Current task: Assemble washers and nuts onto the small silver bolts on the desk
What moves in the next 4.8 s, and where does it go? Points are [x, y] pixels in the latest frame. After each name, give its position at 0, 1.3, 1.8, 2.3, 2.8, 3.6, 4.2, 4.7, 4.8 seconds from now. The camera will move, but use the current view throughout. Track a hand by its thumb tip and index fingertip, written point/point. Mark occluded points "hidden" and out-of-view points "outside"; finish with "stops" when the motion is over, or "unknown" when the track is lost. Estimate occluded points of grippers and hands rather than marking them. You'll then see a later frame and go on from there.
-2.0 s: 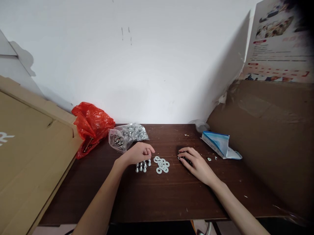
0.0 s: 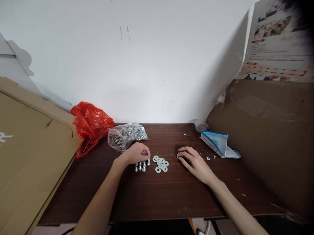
right hand: [181, 158]/[178, 157] [181, 158]/[177, 157] [181, 158]/[178, 157] [181, 158]/[178, 157] [181, 158]/[178, 157] [181, 158]/[178, 157] [181, 158]/[177, 157] [177, 156]/[172, 150] [167, 155]/[163, 154]

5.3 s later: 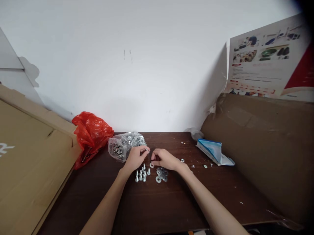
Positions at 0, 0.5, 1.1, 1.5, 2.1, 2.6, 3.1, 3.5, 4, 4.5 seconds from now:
flat silver washer: hidden hidden hidden [154, 159] [154, 153] [153, 151] [153, 153] stops
left hand: [149, 152]/[151, 152] [152, 152]/[152, 154] [151, 150]/[151, 150] [151, 149]/[150, 149] [153, 154]/[153, 154] [155, 156]/[151, 160] [154, 155]/[151, 159] [153, 156]/[152, 158] [156, 157]/[155, 153] [154, 155]/[153, 156]
right hand: [153, 164]/[154, 162] [152, 161]/[153, 159] [152, 159]/[154, 159] [154, 160]/[152, 158] [154, 153]/[155, 152] [155, 151]/[153, 150] [155, 154]/[152, 154] [156, 155]/[151, 154] [169, 146]/[166, 144] [176, 161]/[176, 159]

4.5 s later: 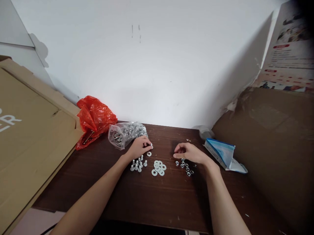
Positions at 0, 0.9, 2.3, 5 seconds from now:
flat silver washer: [151, 146] [149, 141] [151, 144] [152, 139]
silver hex nut: hidden [166, 144] [153, 144] hidden
right hand: [175, 155]/[176, 154] [168, 146]/[166, 144] [155, 145]/[153, 144] [154, 145]/[151, 143]

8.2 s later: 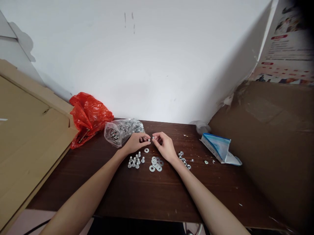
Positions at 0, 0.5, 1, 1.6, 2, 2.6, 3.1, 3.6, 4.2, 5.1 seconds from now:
left hand: [150, 142]/[151, 139] [150, 140]/[150, 140] [149, 139]/[150, 140] [150, 141]/[150, 144] stops
right hand: [154, 139]/[153, 136] [153, 140]/[151, 138] [153, 139]/[152, 136] [151, 141]/[150, 139] [151, 141]/[151, 140] [153, 137]/[154, 145] [152, 139]/[151, 141] [152, 142]/[149, 139] [153, 138]/[153, 139] [151, 143]/[150, 139]

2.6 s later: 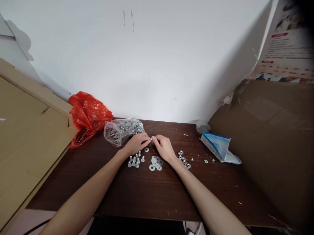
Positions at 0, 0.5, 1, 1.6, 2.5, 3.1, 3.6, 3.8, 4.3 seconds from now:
right hand: [152, 136]/[154, 145] [152, 139]/[151, 140] [152, 141]/[149, 139] [153, 137]/[153, 138] [151, 142]/[150, 138] [152, 141]/[151, 140] [154, 142]/[152, 140] [153, 141]/[151, 140] [152, 142]/[151, 136]

